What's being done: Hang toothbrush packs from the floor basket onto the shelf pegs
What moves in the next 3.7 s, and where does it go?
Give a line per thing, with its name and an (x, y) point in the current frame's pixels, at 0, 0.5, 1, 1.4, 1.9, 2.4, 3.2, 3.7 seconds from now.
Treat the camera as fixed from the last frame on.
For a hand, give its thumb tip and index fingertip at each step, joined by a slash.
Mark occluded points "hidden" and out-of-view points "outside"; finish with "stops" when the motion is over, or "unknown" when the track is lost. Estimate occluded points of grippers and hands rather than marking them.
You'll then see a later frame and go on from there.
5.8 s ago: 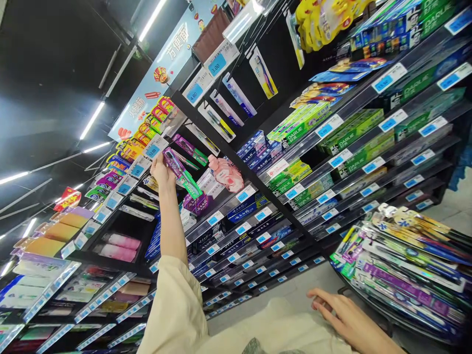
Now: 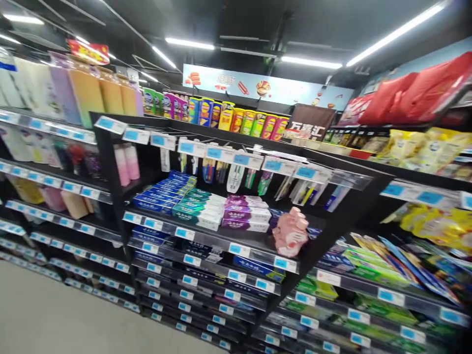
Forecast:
yellow and blue twin toothbrush pack: hidden (141, 314) (118, 310) (106, 319) (55, 336) (107, 323) (181, 223) (182, 191)

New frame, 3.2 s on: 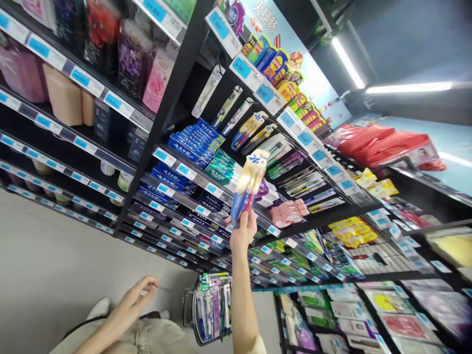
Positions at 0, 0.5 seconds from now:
yellow and blue twin toothbrush pack: (249, 187) (262, 159)
left hand: (158, 287)/(159, 289) (145, 291)/(147, 294)
right hand: (244, 211)/(240, 210) (257, 179)/(256, 182)

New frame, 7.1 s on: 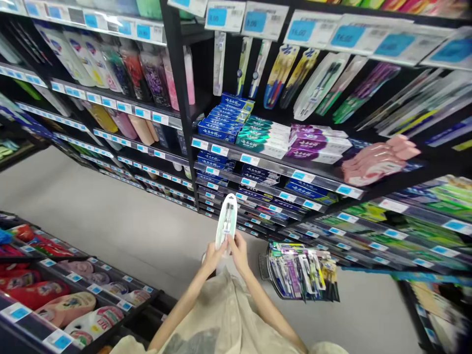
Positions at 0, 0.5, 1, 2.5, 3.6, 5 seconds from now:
white oval twin toothbrush pack: (226, 224) (253, 256) (271, 272) (296, 214) (352, 101) (315, 100)
left hand: (228, 240)/(229, 247) (261, 284)/(255, 275) (280, 304)/(274, 292) (259, 266)/(259, 272) (229, 220)/(232, 222) (229, 219)/(231, 220)
right hand: (228, 235)/(226, 233) (265, 274)/(258, 270) (286, 292)/(275, 286) (306, 230)/(302, 218) (336, 114)/(360, 105) (368, 206)/(372, 211)

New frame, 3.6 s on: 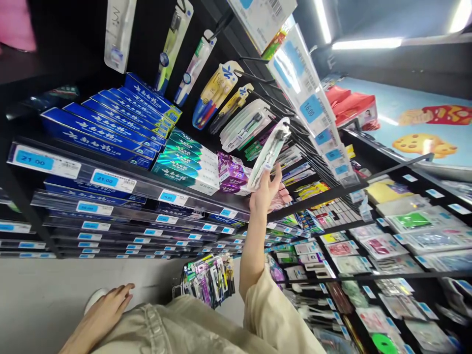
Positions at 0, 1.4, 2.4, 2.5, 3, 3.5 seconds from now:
white oval twin toothbrush pack: (268, 154) (239, 137) (239, 137) (239, 137) hidden hidden
right hand: (268, 170)/(277, 162) (272, 243)/(271, 242) outside outside outside outside

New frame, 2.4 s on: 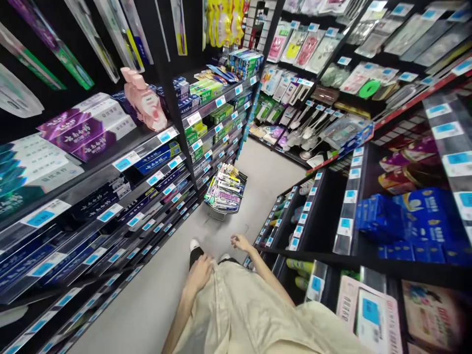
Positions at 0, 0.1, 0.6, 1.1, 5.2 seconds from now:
right hand: (229, 240)/(230, 241) (235, 242)/(237, 244) (252, 230)/(252, 233) (264, 216)/(262, 219) unknown

